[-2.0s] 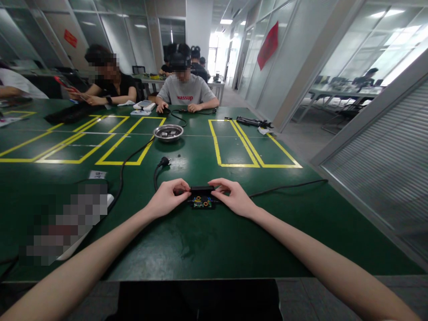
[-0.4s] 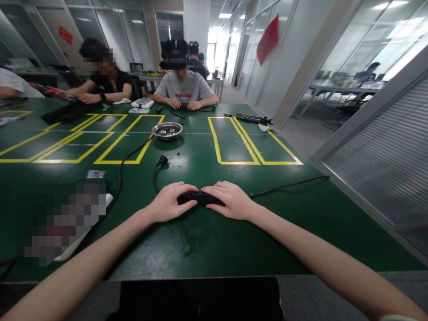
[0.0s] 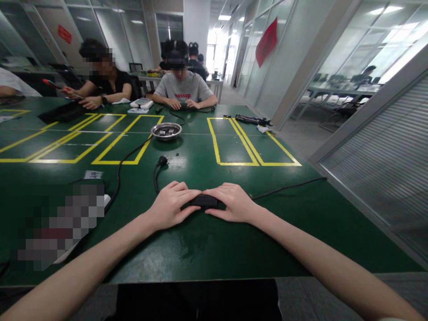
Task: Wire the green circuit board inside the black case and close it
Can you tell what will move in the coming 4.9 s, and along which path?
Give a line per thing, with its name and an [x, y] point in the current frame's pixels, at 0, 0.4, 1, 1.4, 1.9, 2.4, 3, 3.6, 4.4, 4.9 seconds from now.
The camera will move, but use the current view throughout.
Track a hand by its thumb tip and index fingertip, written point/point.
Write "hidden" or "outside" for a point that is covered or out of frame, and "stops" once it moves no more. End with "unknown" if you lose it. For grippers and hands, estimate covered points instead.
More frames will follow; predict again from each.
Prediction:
black plastic case cover: [204, 200] [202, 199] [203, 198] [206, 202] [226, 173] [277, 151] [270, 158] [283, 159] hidden hidden
green circuit board with power cord: [201, 202] [201, 202] [201, 202] [201, 202] [201, 202] [201, 202] [201, 202] [201, 202] [263, 162] [210, 211]
black plastic case base: [204, 206] [202, 205] [203, 204] [206, 207] [225, 178] [276, 157] [269, 163] [269, 166] [264, 166] [210, 215]
left hand: [199, 206]/[202, 194] [200, 203]/[197, 204] [200, 206]/[200, 198] [201, 206]/[198, 203] [193, 195]/[199, 183] [197, 203]/[198, 206] [196, 204]/[197, 209] [197, 205]/[198, 210] [198, 207]/[199, 211] [202, 217]/[205, 205]
right hand: [206, 208]/[201, 196] [214, 200]/[199, 195] [206, 209]/[204, 197] [209, 209]/[196, 192] [223, 181]/[217, 163] [271, 154]/[278, 145] [265, 161]/[269, 157] [278, 158]/[279, 156] [259, 164]/[265, 165] [207, 218]/[204, 208]

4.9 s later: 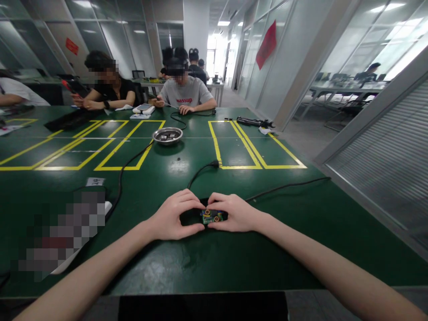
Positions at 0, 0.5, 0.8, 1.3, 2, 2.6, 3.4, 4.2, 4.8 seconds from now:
black plastic case cover: hidden [229, 197] [204, 190] stops
green circuit board with power cord: [213, 217] [216, 201] [210, 207] [203, 209] [203, 204] [205, 205] [204, 205] [204, 222] [202, 214]
black plastic case base: [212, 223] [206, 226] [206, 226] [206, 226] [206, 226] [206, 226] [206, 226] [206, 226] [203, 219]
left hand: [203, 224]/[206, 211] [197, 220]/[206, 198] [196, 220]/[206, 198] [198, 218]/[203, 202] [194, 207]/[195, 204] [196, 208]/[197, 203] [195, 207]/[197, 202] [189, 221]/[192, 222] [189, 214]/[190, 215]
right hand: [209, 225]/[206, 214] [215, 210]/[222, 198] [213, 212]/[215, 204] [205, 216]/[207, 207] [204, 211]/[207, 203] [205, 221]/[201, 204] [204, 222]/[202, 204] [220, 218]/[219, 221] [218, 212]/[216, 213]

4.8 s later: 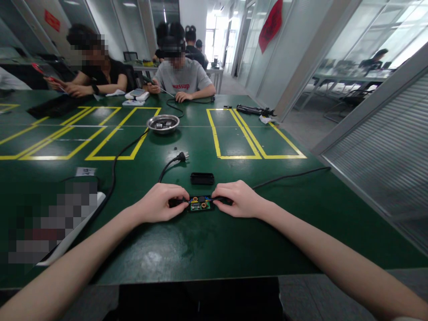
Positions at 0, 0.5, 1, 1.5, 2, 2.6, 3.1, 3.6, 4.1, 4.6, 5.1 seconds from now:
black plastic case cover: [202, 178] [202, 178] [202, 178] [202, 178] [200, 185] [200, 185] [200, 185] [199, 188] [199, 189] [197, 195] [200, 201]
left hand: [186, 204]/[188, 205] [188, 200]/[187, 205] [187, 204]/[184, 207] [188, 197]/[188, 200] [188, 188]/[190, 186] [188, 189]/[187, 191] [189, 189]/[188, 183] [188, 190]/[190, 184] [189, 193]/[189, 187] [186, 196]/[190, 194] [192, 209]/[194, 196]
right hand: [215, 202]/[213, 203] [216, 202]/[213, 204] [211, 206]/[215, 204] [214, 191]/[214, 193] [211, 186]/[208, 180] [210, 189]/[207, 180] [210, 187]/[207, 181] [209, 188]/[206, 182] [209, 186]/[209, 187] [209, 198]/[206, 192] [208, 209]/[204, 198]

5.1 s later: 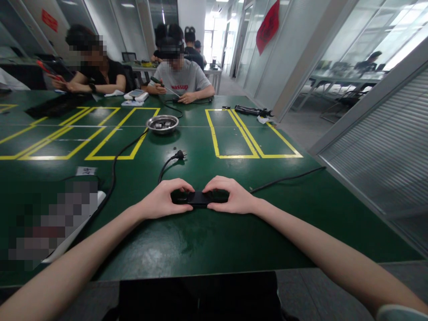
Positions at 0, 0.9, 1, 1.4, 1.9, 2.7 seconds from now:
black plastic case base: [199, 205] [201, 204] [200, 204] [197, 196] [202, 198] [204, 202]
left hand: [191, 207]/[193, 195] [199, 205]/[200, 194] [200, 204]/[201, 193] [202, 202]/[202, 189] [201, 201]/[201, 190] [201, 200]/[197, 201]
right hand: [207, 207]/[203, 197] [206, 206]/[203, 195] [207, 205]/[201, 195] [213, 197]/[199, 195] [206, 201]/[202, 191] [208, 210]/[193, 196]

